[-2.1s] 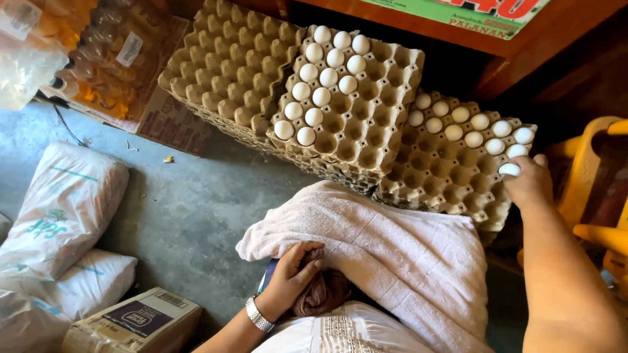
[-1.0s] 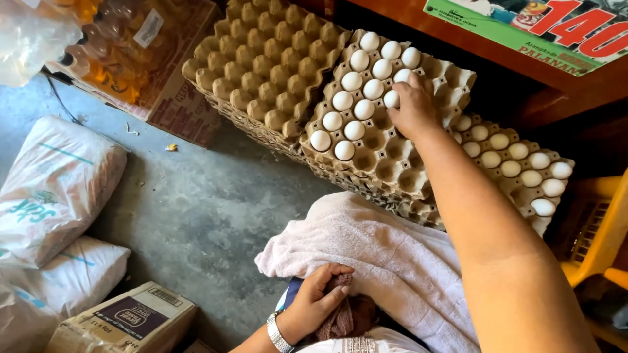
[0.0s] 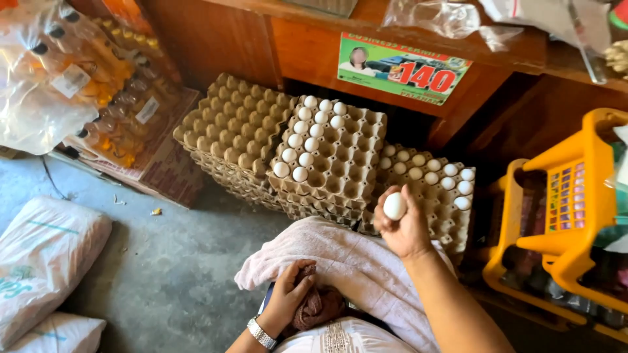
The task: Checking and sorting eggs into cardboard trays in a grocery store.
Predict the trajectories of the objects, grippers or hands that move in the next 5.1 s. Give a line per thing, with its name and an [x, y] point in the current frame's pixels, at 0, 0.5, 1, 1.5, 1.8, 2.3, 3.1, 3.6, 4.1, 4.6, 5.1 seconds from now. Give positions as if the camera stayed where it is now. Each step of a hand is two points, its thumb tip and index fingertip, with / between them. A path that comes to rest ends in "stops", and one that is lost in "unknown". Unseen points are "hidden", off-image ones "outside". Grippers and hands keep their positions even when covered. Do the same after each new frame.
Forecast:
white egg: [394, 206] [330, 287] [314, 321] [323, 348] outside [322, 350] [333, 337] [338, 329] [352, 298] [364, 273] [374, 251]
brown cloth: [318, 305] [322, 313] [325, 324] [328, 336] [323, 346] [322, 347] [289, 322] [328, 332] [322, 342] [327, 331] [328, 308]
left hand: [311, 280]/[315, 264] [319, 285]/[326, 271] [317, 275]/[332, 261] [324, 294]/[345, 283] [320, 306]/[344, 294] [332, 313]/[347, 291] [351, 333]/[351, 308] [334, 292]/[336, 287] [345, 318]/[347, 293] [344, 308]/[345, 280] [324, 271]/[331, 267]
right hand: [405, 187]/[391, 195] [334, 279]/[322, 267] [330, 288]/[327, 281] [352, 313]/[336, 286] [338, 333]/[336, 299] [335, 330]/[339, 308] [376, 274]/[355, 288] [355, 303]/[342, 283] [364, 283]/[358, 271] [359, 284]/[348, 271] [380, 252]/[376, 236]

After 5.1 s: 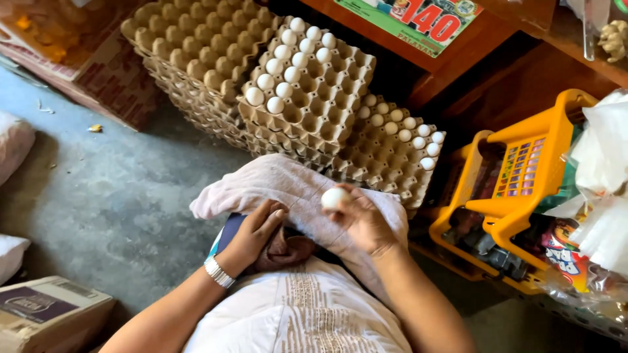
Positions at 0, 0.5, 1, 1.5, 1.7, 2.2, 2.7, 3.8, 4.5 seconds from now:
white egg: [335, 199] [427, 181] stops
white egg: [323, 55] [323, 55] [323, 55] [323, 55] [323, 55] [323, 55] [330, 66] [298, 213] [286, 246]
brown cloth: [282, 249] [275, 244] [274, 241] [276, 240] [276, 241] [273, 236] [272, 227] [279, 243] [268, 261]
left hand: [282, 214]/[289, 211] [277, 207]/[281, 204] [277, 206]/[281, 203] [280, 208]/[283, 202] [282, 209]/[285, 204] [274, 210]/[280, 206] [273, 208]/[280, 205] [277, 219]/[286, 208] [261, 217]/[263, 206]
right hand: [340, 201]/[338, 186] [417, 184]/[428, 172] [417, 188]/[421, 174] [405, 155]/[411, 142] [351, 124]/[354, 110] [324, 76]/[329, 65] [329, 78]/[334, 62] [305, 217]/[298, 199] [279, 261]/[276, 235]

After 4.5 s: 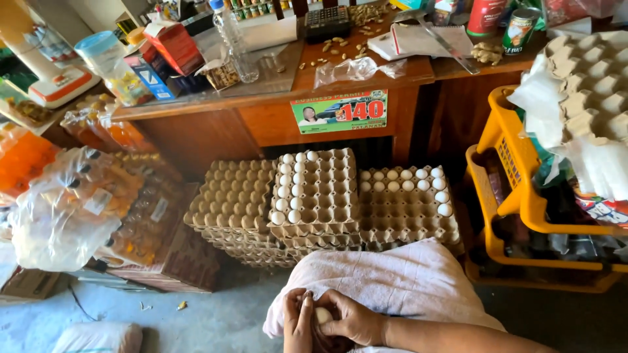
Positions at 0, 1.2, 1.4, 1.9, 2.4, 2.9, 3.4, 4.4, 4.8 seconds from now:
white egg: [323, 316] [324, 314] [325, 314] [332, 301] [342, 296] [338, 303] [335, 307] [373, 263] [452, 216]
brown cloth: [328, 340] [329, 344] [329, 344] [340, 336] [345, 336] [343, 338] [338, 341] [347, 335] [345, 335]
left hand: [307, 301]/[306, 292] [316, 307]/[327, 307] [311, 305]/[323, 307] [328, 315]/[325, 291] [338, 322]/[338, 292] [332, 318]/[329, 291] [319, 310]/[327, 301] [324, 314]/[329, 310] [326, 313]/[330, 309]
right hand: [323, 331]/[315, 310] [324, 316]/[318, 315] [323, 319]/[325, 314] [331, 304]/[322, 292] [340, 299]/[337, 290] [338, 302]/[335, 299] [333, 324]/[335, 305] [371, 273]/[372, 257] [449, 227]/[453, 213]

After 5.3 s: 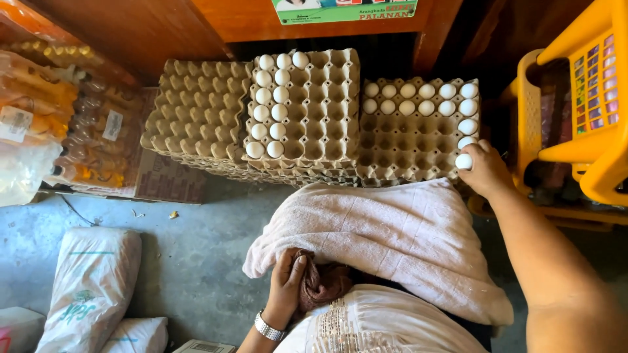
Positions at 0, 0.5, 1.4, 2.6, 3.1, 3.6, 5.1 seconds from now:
white egg: [464, 162] [472, 159] [475, 162] hidden hidden hidden [468, 190]
white egg: [300, 60] [300, 60] [300, 60] [300, 60] [297, 54] [271, 60] [307, 305]
brown cloth: [322, 281] [321, 278] [324, 279] [312, 258] [312, 248] [310, 249] [335, 275]
left hand: [303, 260]/[307, 250] [305, 255]/[309, 248] [309, 256]/[313, 251] [310, 248]/[314, 240] [310, 248]/[315, 248] [309, 248]/[313, 243] [318, 249]/[321, 240]
right hand: [461, 171]/[464, 154] [474, 169]/[471, 152] [470, 166]/[478, 154] [326, 66]/[325, 46] [332, 65]/[328, 52] [312, 68]/[314, 52] [332, 248]/[326, 226]

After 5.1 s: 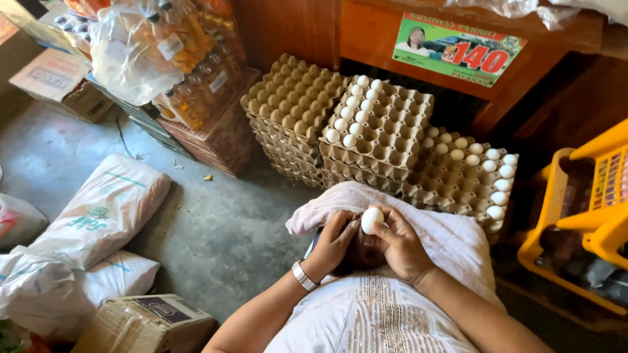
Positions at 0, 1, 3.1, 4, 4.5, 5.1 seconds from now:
white egg: [372, 220] [372, 226] hidden [380, 226] [384, 225] [385, 228]
right hand: [372, 224]/[370, 208] [360, 238]/[370, 218] unknown

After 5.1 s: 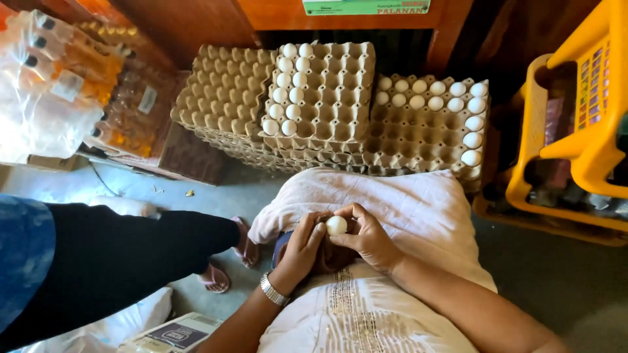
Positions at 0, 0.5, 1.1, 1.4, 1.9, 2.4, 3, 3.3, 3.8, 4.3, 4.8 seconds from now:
white egg: [337, 226] [336, 228] [334, 235] [330, 225] [393, 168] [452, 128] [450, 126] [448, 122] [439, 117] stops
white egg: [289, 127] [289, 127] [289, 127] [289, 127] [289, 127] [289, 127] [289, 127] [289, 127] [289, 127] [294, 125] [301, 121]
brown cloth: [330, 255] [333, 256] [326, 258] [323, 253] [334, 240] [327, 247] [324, 246] [326, 246] [327, 242] [328, 244] [328, 247]
right hand: [327, 240]/[334, 216] [329, 240]/[326, 219] [323, 243]/[326, 226] [323, 239]/[328, 214] [388, 174]/[393, 164] [456, 140]/[456, 123] [462, 139]/[454, 123] [457, 133]/[454, 120] [327, 126]/[323, 114] [299, 136]/[298, 120] [300, 128]/[304, 116]

